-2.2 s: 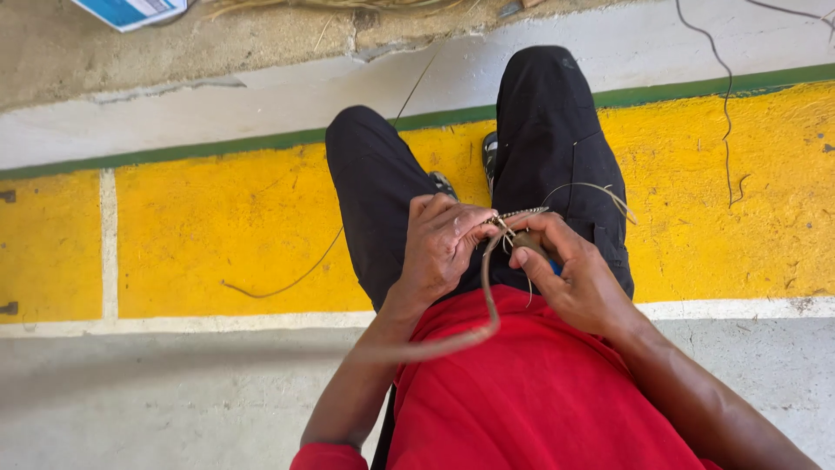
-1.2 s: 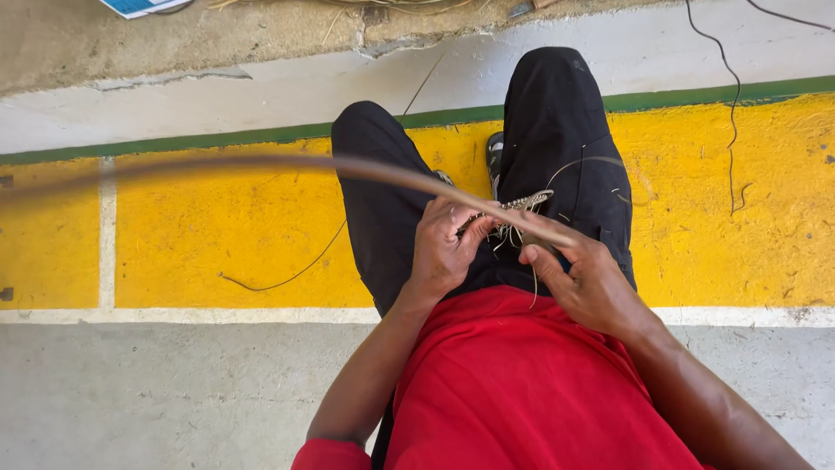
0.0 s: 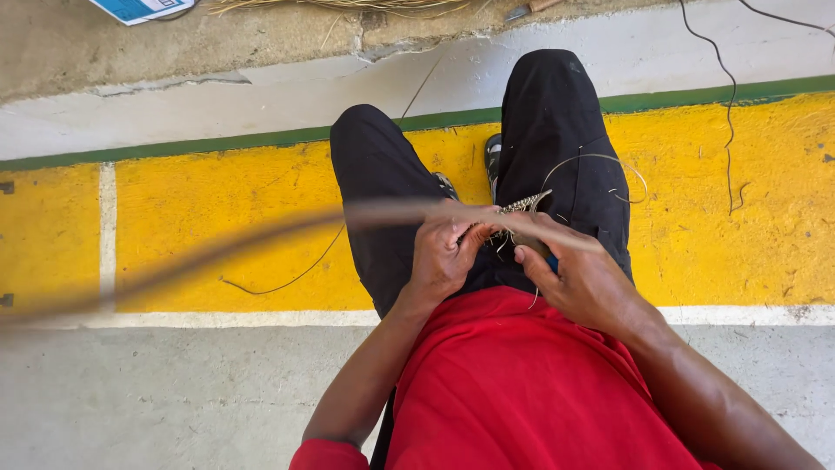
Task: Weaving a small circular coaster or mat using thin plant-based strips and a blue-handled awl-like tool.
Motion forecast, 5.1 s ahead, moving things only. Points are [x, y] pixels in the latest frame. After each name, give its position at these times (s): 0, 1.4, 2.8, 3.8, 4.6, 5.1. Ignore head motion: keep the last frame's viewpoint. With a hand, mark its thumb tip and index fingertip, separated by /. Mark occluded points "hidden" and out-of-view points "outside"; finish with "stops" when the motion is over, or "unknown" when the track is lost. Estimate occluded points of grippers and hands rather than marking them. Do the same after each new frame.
small round woven coaster: [509, 210] [485, 201] [498, 244] [512, 237] stops
blue-handled awl: [536, 251] [565, 286] stops
thin pale weaving strip: [603, 157] [553, 151] [537, 290] [560, 138] [560, 170] [558, 171]
left hand: [492, 228]/[492, 209] [430, 186]/[438, 174] [482, 259]/[474, 251] [500, 216]/[501, 212] [506, 208]/[507, 210] [504, 207]/[506, 209]
right hand: [516, 252]/[509, 219] [537, 221]/[551, 200] [515, 254]/[530, 251] [547, 167]/[543, 185] [543, 245]/[555, 233] [539, 239]/[548, 234]

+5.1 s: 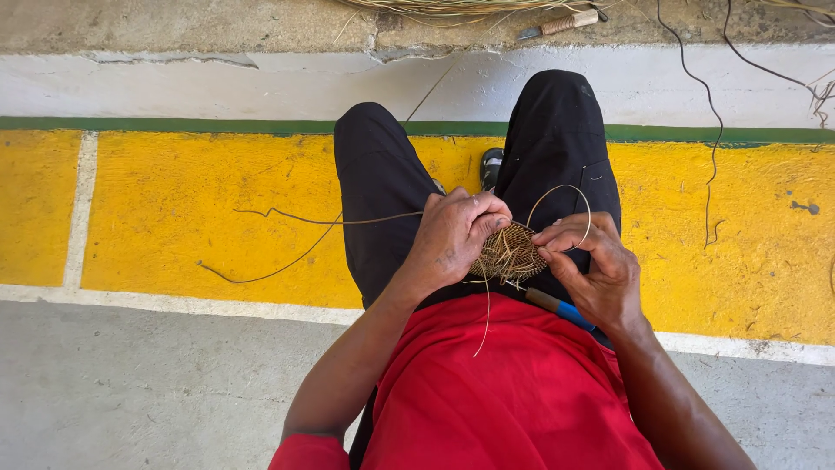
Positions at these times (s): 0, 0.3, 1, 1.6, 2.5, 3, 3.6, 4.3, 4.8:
small round woven coaster: [508, 251] [508, 251] [506, 252] [503, 254] [518, 261] [526, 244] [527, 251] [510, 251] [515, 250]
thin pale weaving strip: [571, 187] [570, 188] [567, 187] [558, 182] [537, 274] [539, 220] [572, 184] [568, 181] [575, 171]
left hand: [507, 218]/[508, 220] [508, 218]/[509, 220] [506, 217]/[507, 219] [505, 221]/[506, 223] [512, 244]/[507, 240] [517, 218]/[514, 217] [519, 226]/[520, 225] [505, 219]/[518, 216] [509, 214]/[521, 213]
right hand: [539, 252]/[550, 248] [539, 252]/[549, 248] [538, 251]/[548, 248] [527, 248]/[536, 244] [520, 235]/[512, 233] [534, 199]/[525, 196] [604, 101]/[599, 100] [560, 251]/[555, 237] [576, 255]/[587, 222]

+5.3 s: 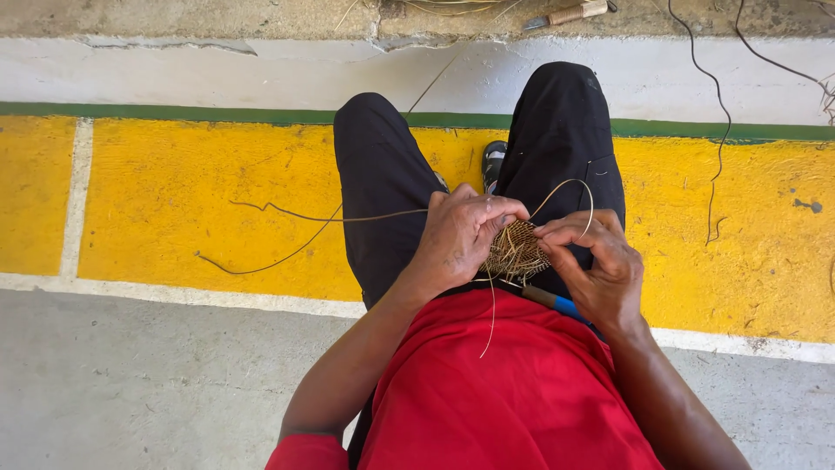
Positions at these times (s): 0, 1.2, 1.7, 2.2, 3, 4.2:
thin pale weaving strip: [577, 181] [578, 179] [589, 199] [567, 200] [550, 228] [533, 172]
left hand: [511, 217]/[525, 216] [524, 229]/[530, 222] [515, 222]/[532, 223] [510, 229]/[532, 219] [520, 223]/[534, 223] [521, 229]/[534, 231]
right hand: [540, 242]/[548, 238] [670, 46]/[656, 59] [686, 234]/[675, 217] [539, 251]/[545, 246] [545, 238]/[546, 227] [555, 85]/[573, 123]

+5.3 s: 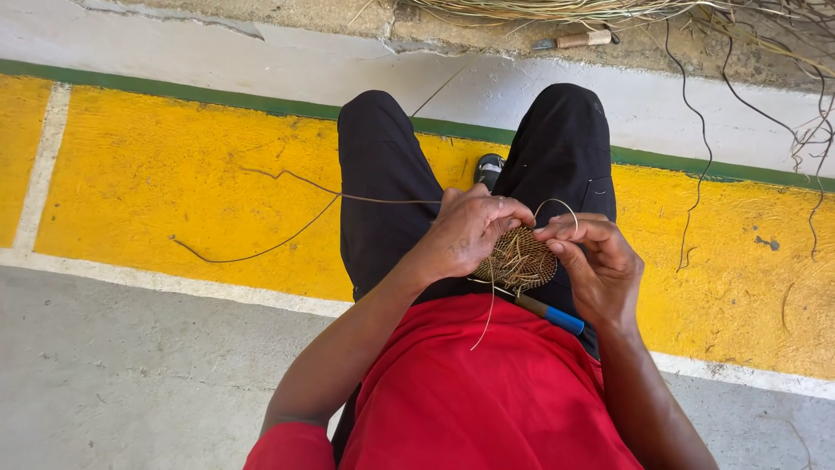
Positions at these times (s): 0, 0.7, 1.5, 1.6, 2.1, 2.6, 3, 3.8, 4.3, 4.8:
small round woven coaster: [517, 258] [524, 261] [525, 261] [523, 265] [521, 260] [519, 256] [521, 259] [497, 285] [493, 283] [529, 255]
thin pale weaving strip: [558, 201] [536, 223] [542, 193] [543, 194] [554, 200] [557, 194] [550, 241] [546, 341] [558, 333] [566, 245]
left hand: [516, 224]/[530, 222] [522, 230]/[538, 228] [525, 230]/[537, 231] [526, 226]/[536, 226] [518, 221]/[533, 220] [513, 222]/[531, 216] [514, 232]/[535, 223] [458, 300]/[459, 289] [477, 257]/[478, 252] [525, 234]/[526, 231]
right hand: [554, 247]/[565, 236] [539, 221]/[533, 216] [563, 130]/[581, 166] [563, 130]/[574, 162] [553, 256]/[562, 237] [547, 236]/[555, 226] [537, 252]/[540, 238] [542, 331]/[532, 315] [549, 314]/[538, 296] [559, 234]/[553, 213]

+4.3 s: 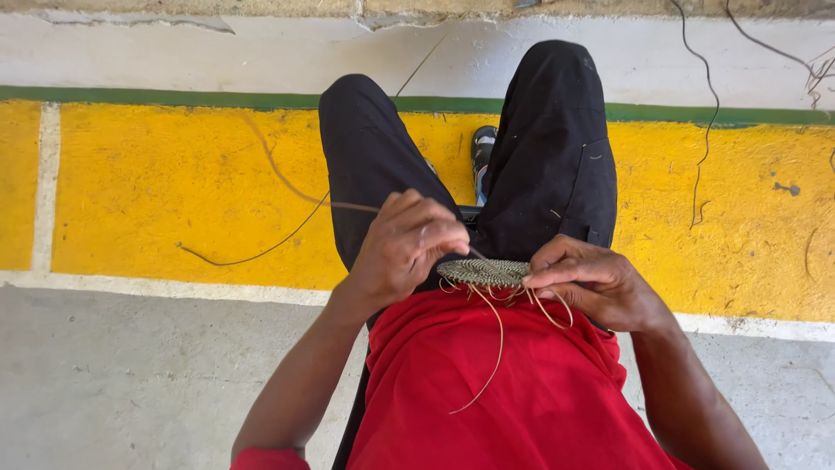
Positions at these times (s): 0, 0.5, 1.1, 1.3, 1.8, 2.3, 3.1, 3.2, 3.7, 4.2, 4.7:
small round woven coaster: [487, 272] [518, 240] [516, 238] [517, 239] [517, 239] [512, 236] [505, 241] [504, 242] [510, 245] [512, 243] [504, 242]
thin pale weaving strip: [556, 316] [558, 225] [523, 211] [543, 155] [534, 178] [552, 196] [540, 189] [537, 205] [525, 186] [524, 181] [543, 201]
left hand: [464, 248]/[464, 243] [513, 219]/[514, 215] [515, 209]/[517, 208] [514, 207]/[516, 206] [514, 207]/[518, 207] [512, 203]/[523, 199] [508, 204]/[522, 199] [509, 205]/[523, 199] [509, 208]/[522, 204] [511, 210]/[525, 210] [500, 200]/[515, 196]
right hand: [546, 297]/[533, 280] [550, 215]/[543, 193] [538, 197]/[534, 196] [588, 126]/[578, 124] [539, 154]/[552, 177] [581, 200]/[568, 196] [529, 217]/[536, 208] [526, 217]/[531, 210] [536, 180]/[534, 175] [526, 148]/[539, 173] [573, 219]/[559, 200]

